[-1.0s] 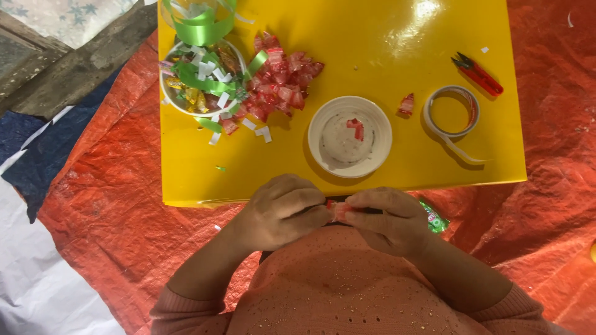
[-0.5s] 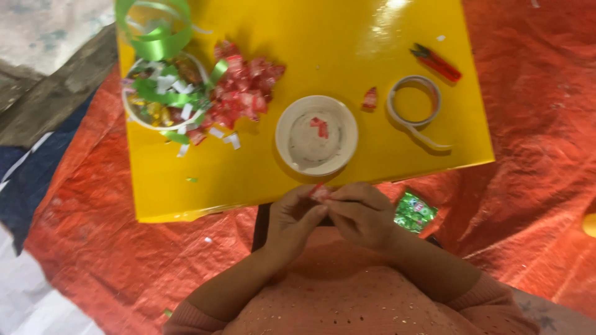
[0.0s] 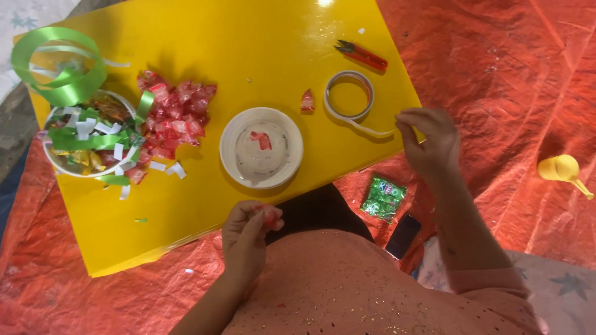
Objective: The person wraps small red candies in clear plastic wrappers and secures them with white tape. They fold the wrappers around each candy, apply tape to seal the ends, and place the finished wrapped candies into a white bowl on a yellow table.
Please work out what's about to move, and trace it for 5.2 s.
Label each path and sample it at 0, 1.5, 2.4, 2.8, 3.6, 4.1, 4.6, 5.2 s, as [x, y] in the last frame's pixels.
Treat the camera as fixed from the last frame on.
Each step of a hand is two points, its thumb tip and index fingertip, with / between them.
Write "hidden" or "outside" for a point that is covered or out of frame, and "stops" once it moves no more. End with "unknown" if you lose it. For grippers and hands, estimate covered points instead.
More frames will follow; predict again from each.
roll of white tape: [349, 95] [357, 162] [308, 199] [310, 216] [284, 228] [293, 217] [286, 207] [287, 204]
red wrapped candy: [269, 217] [320, 199] hidden hidden hidden [265, 217] [269, 218] [270, 222]
left hand: [261, 213]/[263, 211] [326, 201]/[331, 189] [331, 233]/[336, 230] [298, 228]/[304, 225] [273, 221]/[278, 219] [265, 218]/[267, 207] [274, 224]/[268, 204] [276, 224]/[272, 212]
right hand: [401, 120]/[398, 117] [364, 152]/[365, 146] [313, 208]/[309, 202] [304, 205]/[299, 209] [281, 237]/[281, 239] [294, 217]/[290, 215] [277, 219]/[282, 216] [277, 217]/[283, 215]

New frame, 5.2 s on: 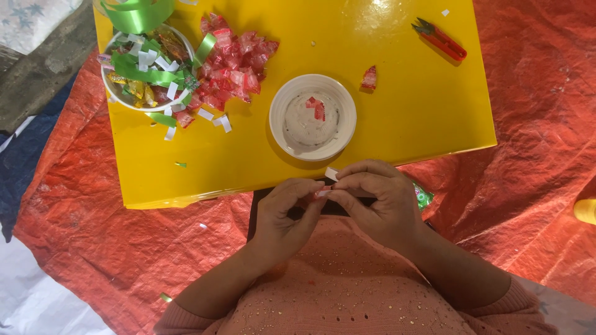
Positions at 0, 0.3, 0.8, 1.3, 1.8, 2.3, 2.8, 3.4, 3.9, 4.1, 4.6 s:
roll of white tape: [339, 180] [340, 179] [340, 179] [341, 178] [340, 177] [341, 171] [341, 177] [341, 175] [388, 158] [414, 127] [430, 114]
red wrapped candy: [320, 193] [321, 194] [322, 193] [323, 194] [323, 194] [323, 192] [324, 192] hidden hidden hidden [384, 146]
left hand: [325, 197]/[324, 184] [325, 198]/[326, 185] [326, 196]/[327, 185] [325, 199]/[327, 187] [325, 197]/[327, 187] [317, 192]/[324, 189] [325, 195]/[327, 188] [322, 187]/[327, 180] [356, 147]/[358, 146] [385, 131]/[386, 134] [386, 129]/[388, 134]
right hand: [329, 190]/[335, 189] [331, 189]/[336, 189] [331, 191]/[335, 189] [330, 190]/[335, 190] [332, 191]/[335, 189] [331, 190]/[333, 179] [335, 190]/[334, 187] [336, 188]/[335, 181] [378, 158]/[378, 138] [412, 130]/[405, 131] [405, 139]/[407, 126]

